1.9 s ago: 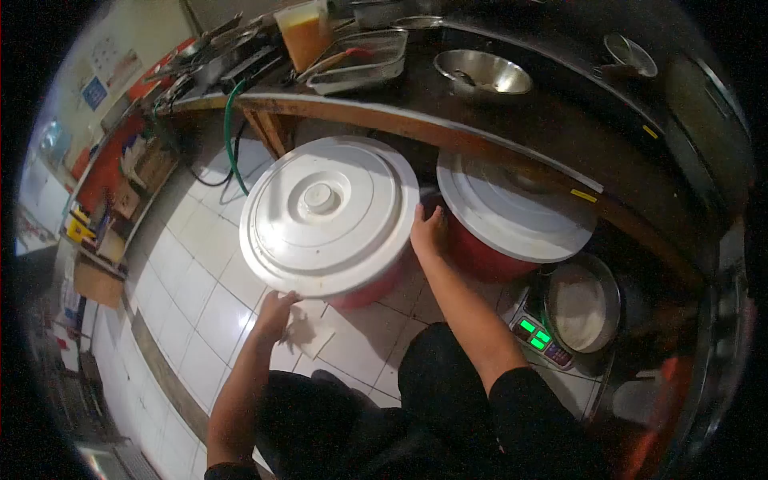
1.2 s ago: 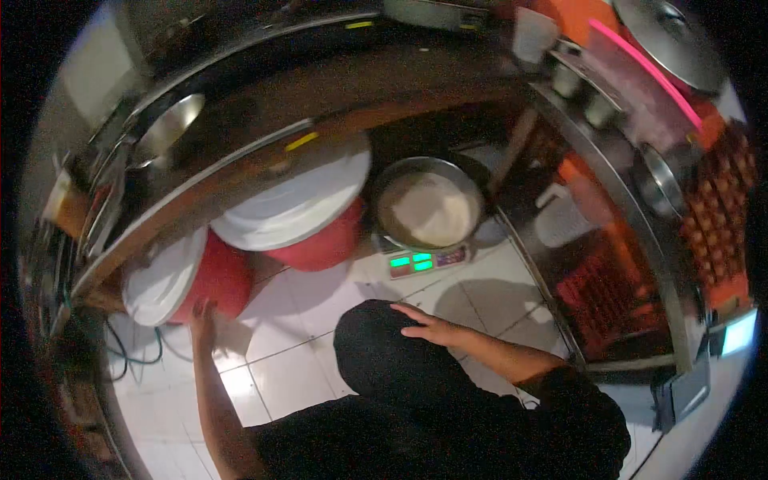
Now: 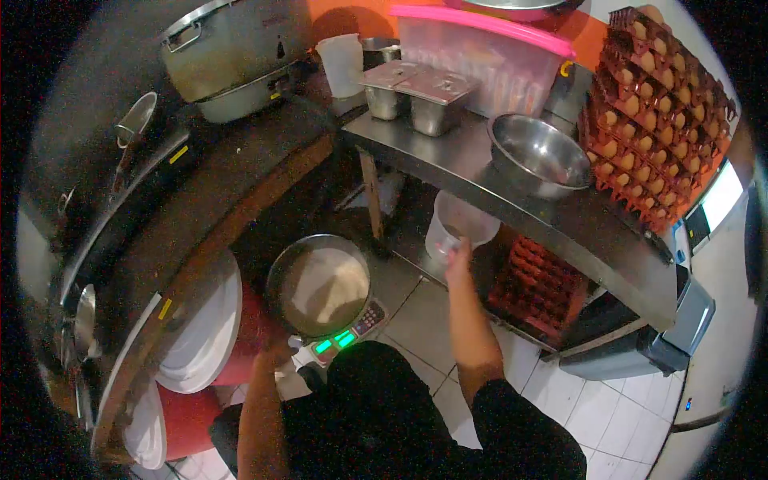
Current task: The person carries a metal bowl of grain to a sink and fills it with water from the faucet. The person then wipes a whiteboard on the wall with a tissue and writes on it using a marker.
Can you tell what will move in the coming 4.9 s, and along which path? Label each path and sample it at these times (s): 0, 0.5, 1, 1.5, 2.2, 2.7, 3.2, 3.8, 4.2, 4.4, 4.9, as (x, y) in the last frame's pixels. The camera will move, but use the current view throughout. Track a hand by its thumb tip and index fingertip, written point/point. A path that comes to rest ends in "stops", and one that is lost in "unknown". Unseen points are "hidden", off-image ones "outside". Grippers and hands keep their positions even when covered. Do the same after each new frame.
large metal bowl of grain: (319, 286) (319, 286) (321, 290) (331, 297) (295, 465) hidden hidden hidden hidden hidden hidden
clear plastic pitcher: (461, 228) (410, 295) (410, 288) (422, 295) (492, 363) hidden hidden hidden hidden hidden hidden
white tissue: (292, 374) (309, 357) (308, 349) (303, 346) outside hidden hidden hidden hidden hidden hidden
left hand: (295, 338)/(288, 338) (293, 332)/(289, 335) (291, 327)/(289, 330) (284, 321)/(284, 324) outside unknown
right hand: (459, 231)/(457, 230) (417, 259)/(419, 251) (367, 281)/(385, 279) (396, 291)/(403, 286) (444, 414)/(458, 408) unknown

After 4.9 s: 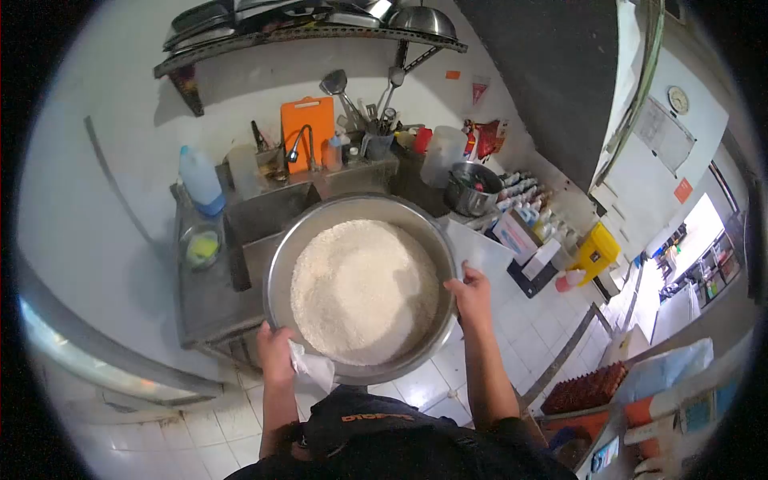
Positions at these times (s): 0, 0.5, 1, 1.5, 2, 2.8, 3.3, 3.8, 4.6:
large metal bowl of grain: (360, 288) (327, 213) (331, 222) (332, 233) (332, 239) (333, 237) (334, 242) (338, 231) (339, 234)
clear plastic pitcher: (475, 262) (401, 156) (373, 167) (370, 160) (351, 169) (360, 209) (369, 201) (370, 198) (370, 194)
white tissue: (312, 367) (320, 268) (344, 270) (351, 272) (355, 282) (355, 280) (365, 286) (373, 270) (381, 274)
left hand: (288, 328)/(283, 318) (296, 245)/(286, 245) (313, 258)/(310, 260) (323, 261)/(313, 263) (327, 269)/(318, 272) (327, 269)/(321, 272) (332, 279)/(330, 284) (353, 260)/(352, 269) (353, 265)/(352, 272)
right hand: (449, 284)/(450, 281) (381, 175)/(389, 175) (365, 186)/(375, 184) (365, 168)/(366, 171) (355, 181)/(359, 192) (361, 228)/(363, 236) (369, 202)/(370, 210) (303, 163)/(307, 158) (318, 160)/(319, 160)

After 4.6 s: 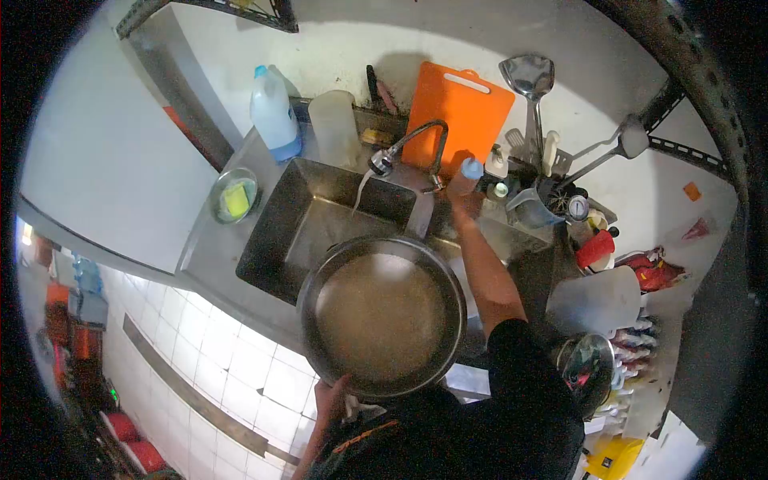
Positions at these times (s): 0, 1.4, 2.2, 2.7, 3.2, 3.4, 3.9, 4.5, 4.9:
large metal bowl of grain: (382, 316) (379, 318) (380, 318) (379, 322) (369, 325) (369, 325) (369, 325) (369, 325) hidden
white tissue: (360, 409) (366, 410) (365, 411) (365, 420) (358, 426) (352, 437) (293, 476) outside outside
gooseneck faucet: (416, 133) (416, 133) (428, 157) (433, 158) (431, 149) (431, 149) (431, 149) (431, 149) hidden
left hand: (345, 377)/(344, 375) (346, 378)/(347, 375) (346, 378)/(347, 377) (344, 385)/(346, 383) (327, 396)/(330, 402) (320, 408)/(325, 414) (256, 470)/(270, 466) outside outside
right hand: (450, 182)/(456, 180) (437, 160)/(454, 153) (417, 185)/(404, 176) (425, 187)/(418, 184) (442, 205)/(435, 202) (461, 221)/(457, 213) outside/(270, 471) outside outside

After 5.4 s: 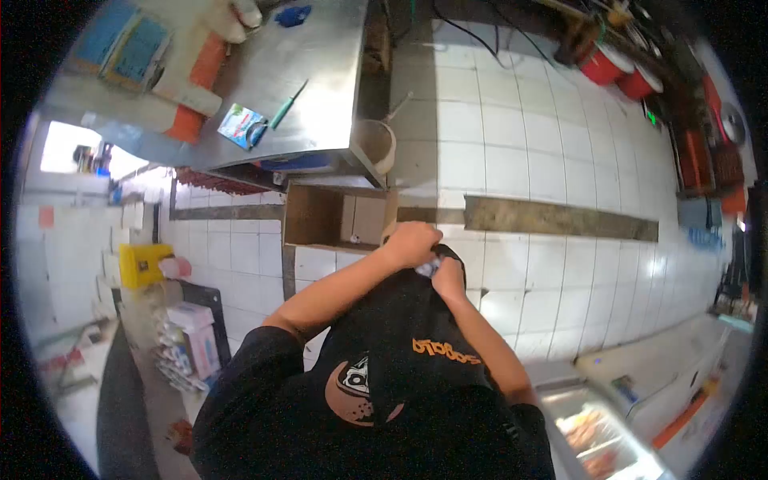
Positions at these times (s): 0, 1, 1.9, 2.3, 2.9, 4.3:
white tissue: (427, 265) (492, 149) (527, 123) (527, 121) (577, 97) (340, 14)
left hand: (431, 255)/(430, 244) (488, 144)/(487, 136) (528, 121)/(526, 113) (521, 134)/(509, 126) (534, 112)/(535, 109) (336, 10)/(330, 7)
right hand: (435, 268)/(431, 258) (501, 156)/(497, 156) (528, 127)/(525, 130) (541, 118)/(545, 122) (586, 102)/(587, 102) (337, 12)/(336, 20)

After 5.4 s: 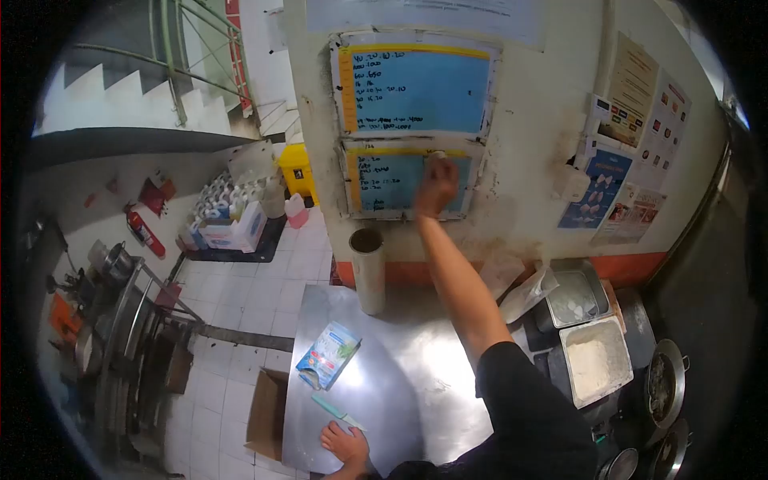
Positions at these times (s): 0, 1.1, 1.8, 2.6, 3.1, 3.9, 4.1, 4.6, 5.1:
white tissue: (437, 158) (425, 177) (420, 199) (408, 210) (386, 211) (373, 213) stops
right hand: (433, 160)/(434, 158) (416, 188)/(418, 176) (425, 204)/(426, 200) (412, 211)/(413, 210) (390, 211)/(392, 212) (377, 211)/(379, 210) stops

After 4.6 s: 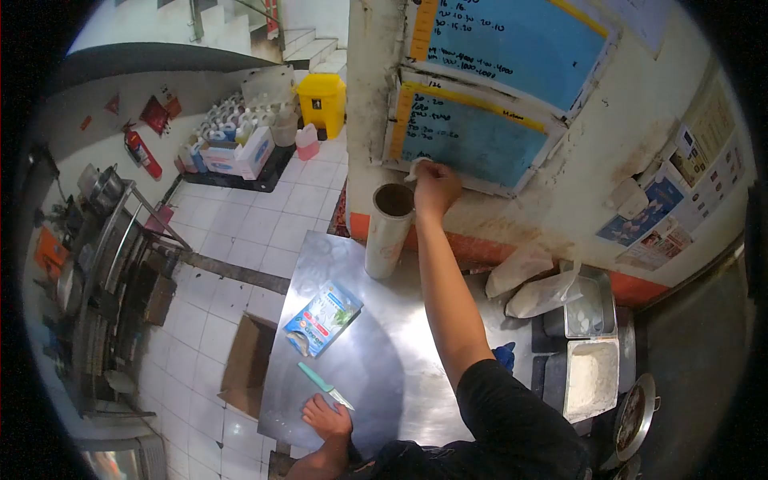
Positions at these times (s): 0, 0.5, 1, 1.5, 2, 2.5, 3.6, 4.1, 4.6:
white tissue: (418, 167) (414, 166) (423, 159) (420, 156) (422, 162) (458, 123) (404, 101) (429, 115) (437, 131)
right hand: (420, 164)/(420, 163) (415, 165)/(416, 164) (425, 157)/(428, 160) (422, 157)/(425, 156) (426, 160)/(431, 159) (446, 118)/(447, 118) (403, 106)/(406, 104) (429, 120)/(430, 120) (429, 131)/(431, 129)

